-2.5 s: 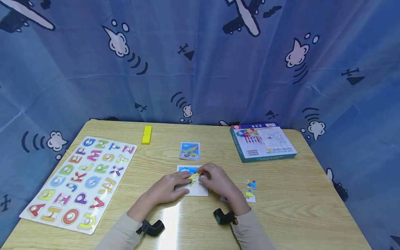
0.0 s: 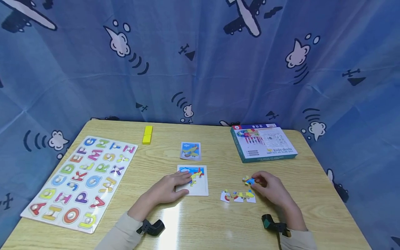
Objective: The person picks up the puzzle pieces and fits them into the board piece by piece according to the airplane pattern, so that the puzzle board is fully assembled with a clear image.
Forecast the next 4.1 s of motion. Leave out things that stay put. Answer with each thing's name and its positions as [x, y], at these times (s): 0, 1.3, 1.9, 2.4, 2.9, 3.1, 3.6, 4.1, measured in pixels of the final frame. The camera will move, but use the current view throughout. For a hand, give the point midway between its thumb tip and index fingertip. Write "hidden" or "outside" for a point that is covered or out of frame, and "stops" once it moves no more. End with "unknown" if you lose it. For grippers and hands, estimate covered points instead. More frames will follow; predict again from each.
blue and yellow puzzle piece: [249, 182] [213, 176] [202, 177] stops
right hand: [258, 181] [221, 175] [209, 176] [207, 178] [207, 179] [208, 179] [209, 177] [218, 176]

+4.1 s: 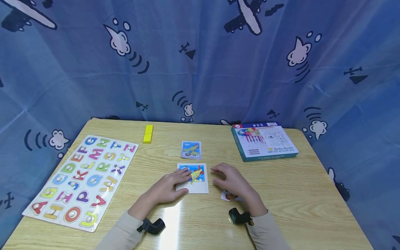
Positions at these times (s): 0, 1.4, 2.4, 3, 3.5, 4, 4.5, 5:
white puzzle piece with red propeller: [225, 196] [226, 195] [224, 194] [212, 189] [194, 182] [186, 183] stops
right hand: [218, 175] [234, 196] [233, 195] [220, 189] [202, 182] [193, 181] stops

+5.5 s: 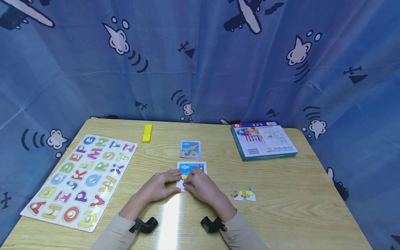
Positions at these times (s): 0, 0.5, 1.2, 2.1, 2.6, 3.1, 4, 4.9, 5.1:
yellow and white puzzle piece with wheels: [238, 195] [238, 195] [238, 195] [238, 195] [238, 195] [238, 195] [213, 181] [193, 183] [193, 183]
right hand: [191, 185] [192, 183] [201, 174] [239, 184] [245, 194] [244, 194] [221, 180] [200, 182] [199, 183]

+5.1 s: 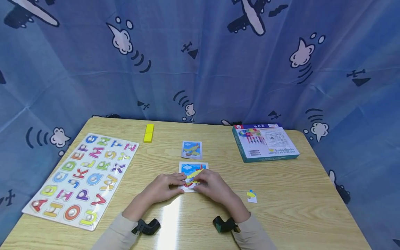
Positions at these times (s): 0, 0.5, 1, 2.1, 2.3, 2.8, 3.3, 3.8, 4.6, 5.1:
right hand: [200, 184] [200, 184] [200, 185] [201, 183] [201, 183] [209, 178] [229, 175] [253, 186] [258, 195] [258, 196]

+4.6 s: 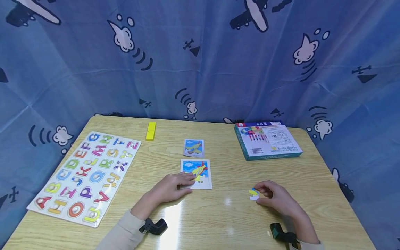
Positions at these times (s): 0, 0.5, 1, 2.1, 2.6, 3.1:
white puzzle piece with yellow wing tip: [254, 194] [254, 194] [250, 190] [210, 177] [206, 180] hidden
right hand: [261, 193] [261, 195] [257, 191] [218, 178] [213, 180] unknown

